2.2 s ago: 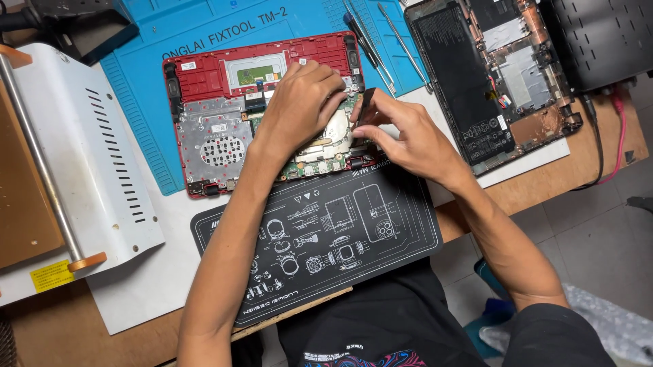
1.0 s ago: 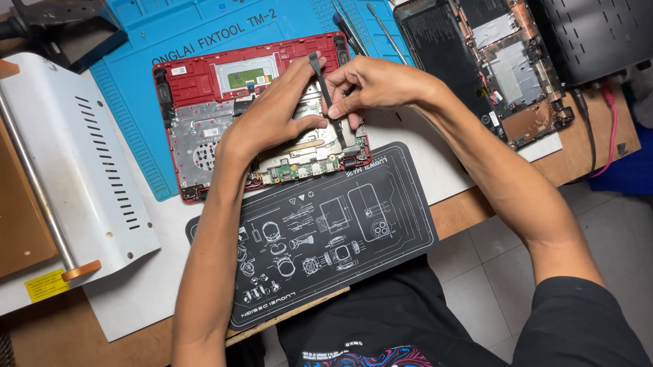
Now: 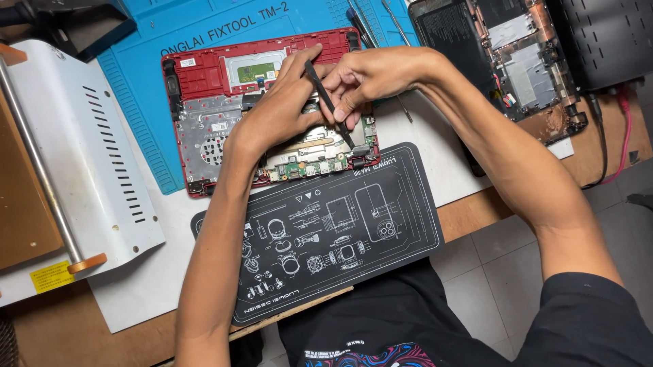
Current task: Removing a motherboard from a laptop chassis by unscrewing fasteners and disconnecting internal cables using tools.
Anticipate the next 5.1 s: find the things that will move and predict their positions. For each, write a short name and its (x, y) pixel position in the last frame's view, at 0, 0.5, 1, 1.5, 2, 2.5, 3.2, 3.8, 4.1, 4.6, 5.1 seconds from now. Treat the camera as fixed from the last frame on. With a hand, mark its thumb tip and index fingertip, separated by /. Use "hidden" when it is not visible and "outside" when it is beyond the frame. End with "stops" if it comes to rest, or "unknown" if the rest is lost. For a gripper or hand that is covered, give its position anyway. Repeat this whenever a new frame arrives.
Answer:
black plastic spudger: (329, 103) (318, 116) (425, 87) (425, 134) (430, 148) (417, 153) (408, 148) (408, 146) (409, 147) (405, 144) (425, 85)
right hand: (334, 119)/(331, 122) (326, 128)/(325, 133) (407, 98)/(409, 94) (426, 153)/(421, 149) (433, 158)/(417, 169) (420, 165)/(420, 150) (418, 151)/(405, 143) (413, 152)/(403, 143) (413, 151)/(404, 148) (406, 149)/(395, 140) (425, 99)/(421, 92)

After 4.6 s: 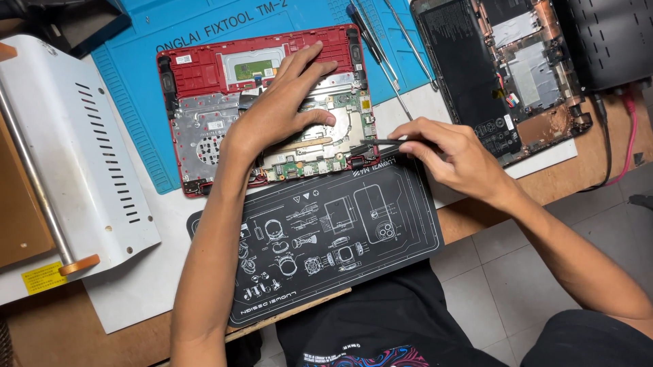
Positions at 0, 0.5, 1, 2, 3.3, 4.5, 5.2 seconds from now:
black plastic spudger: (404, 143) (425, 82) (416, 91) hidden hidden hidden hidden
blue-capped precision screwdriver: (379, 57) (379, 57) (379, 57) (401, 36) (408, 38) (395, 46) (395, 50)
left hand: (339, 123)/(337, 64) (336, 122)/(336, 65) (337, 123)/(336, 65) (335, 121)/(335, 65) (335, 152)/(349, 159) (338, 160)/(335, 163) (347, 177)/(356, 180)
right hand: (405, 147)/(395, 139) (426, 97)/(421, 89) (386, 99)/(393, 70) (418, 60)/(408, 60) (402, 46)/(397, 31) (390, 51)/(386, 42) (389, 52)/(385, 44)

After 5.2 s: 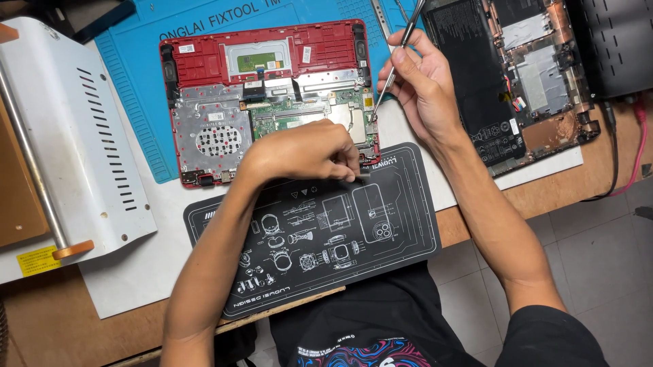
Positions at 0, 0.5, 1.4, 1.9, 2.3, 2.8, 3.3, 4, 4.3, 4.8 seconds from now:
blue-capped precision screwdriver: (400, 50) (396, 48) (381, 56) (380, 56) (374, 55) (370, 63) stops
thin silver laptop cable: (243, 172) (243, 172) (243, 172) (240, 173) (246, 162) (250, 167) (245, 170) (249, 167) (251, 166) (254, 165)
left hand: (346, 177)/(356, 180) (255, 74)/(261, 79) (241, 189)/(224, 174) (234, 182)/(223, 173) (247, 165)/(245, 150) (261, 172)/(265, 155) (251, 170)/(258, 136) (231, 156)/(255, 127) (239, 154)/(258, 133) (257, 157)/(253, 149)
right hand: (394, 52)/(391, 44) (387, 57)/(389, 44) (387, 73)/(384, 52) (386, 76)/(383, 55) (381, 77)/(381, 59) (362, 94)/(352, 83) (282, 165)/(271, 161) (294, 177)/(287, 175) stops

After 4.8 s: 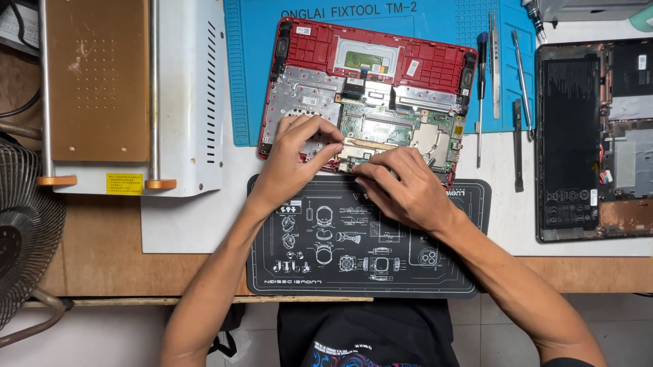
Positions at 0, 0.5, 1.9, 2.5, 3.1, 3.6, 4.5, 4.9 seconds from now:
metal tweezers: (496, 65) (496, 65) (498, 59) (534, 66) (549, 71) (372, 204) (344, 207) (344, 211)
thin silver laptop cable: (335, 155) (334, 155) (326, 150) (326, 150) (324, 151) (319, 150) stops
left hand: (342, 149)/(342, 141) (336, 147)/(336, 140) (327, 142)/(326, 126) (324, 139)/(327, 125) (326, 138)/(327, 127) (322, 136)/(326, 125) (320, 134)/(323, 123) (316, 135)/(319, 125)
right hand: (362, 178)/(360, 171) (360, 177)/(354, 165) (490, 89)/(505, 77) (543, 77)/(553, 79) (541, 67)/(544, 59) (363, 208)/(368, 196) (339, 204)/(343, 206) (340, 207)/(342, 212)

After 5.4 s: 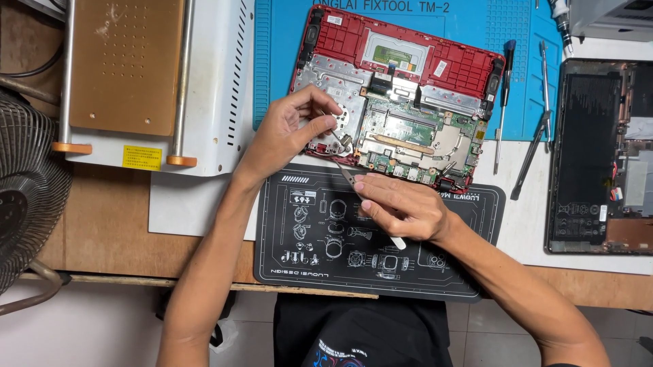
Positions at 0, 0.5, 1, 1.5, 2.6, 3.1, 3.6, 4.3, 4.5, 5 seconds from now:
blue-capped precision screwdriver: (504, 101) (504, 101) (504, 101) (504, 101) (504, 101) (504, 101) (526, 98) (598, 153) (596, 165) (580, 168)
metal tweezers: (370, 206) (364, 202) (354, 211) (372, 222) (559, 80) (550, 97) stops
left hand: (338, 121)/(341, 113) (337, 121)/(341, 112) (328, 105)/(339, 96) (312, 88)/(328, 100) (301, 81)/(312, 100) (305, 85)/(312, 101) (310, 87)/(315, 103) stops
right hand: (362, 203)/(363, 205) (355, 195)/(356, 198) (348, 210)/(350, 215) (362, 232)/(366, 225) (548, 90)/(552, 85) (506, 94)/(520, 81) (524, 105)/(527, 85) (574, 158)/outside (563, 168)/outside (552, 172)/(646, 172)

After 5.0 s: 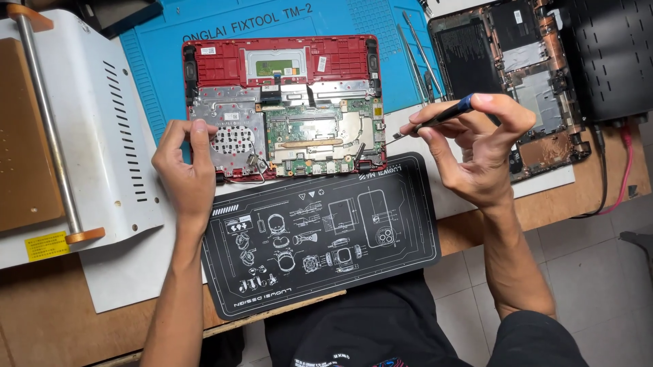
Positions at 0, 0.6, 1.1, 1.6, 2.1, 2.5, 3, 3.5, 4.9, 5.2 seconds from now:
blue-capped precision screwdriver: (433, 119) (428, 134) (429, 131) (425, 127) (418, 119) (404, 69) (346, 99) (339, 103) (377, 75) (373, 73)
left hand: (197, 122)/(213, 136) (197, 122)/(213, 136) (198, 123)/(214, 136) (225, 130)/(225, 143) (230, 132)/(229, 143) (235, 133)/(238, 138) (260, 139)/(251, 131) (253, 137)/(256, 136) (190, 33)/(204, 37) (150, 106)/(176, 100)
right hand: (423, 129)/(472, 107) (427, 138)/(465, 121) (436, 146)/(480, 117) (440, 139)/(488, 108) (431, 121)/(466, 93) (446, 50)/(459, 37) (383, 85)/(389, 75) (373, 90)/(381, 79) (411, 73)/(423, 71) (407, 70)/(422, 63)

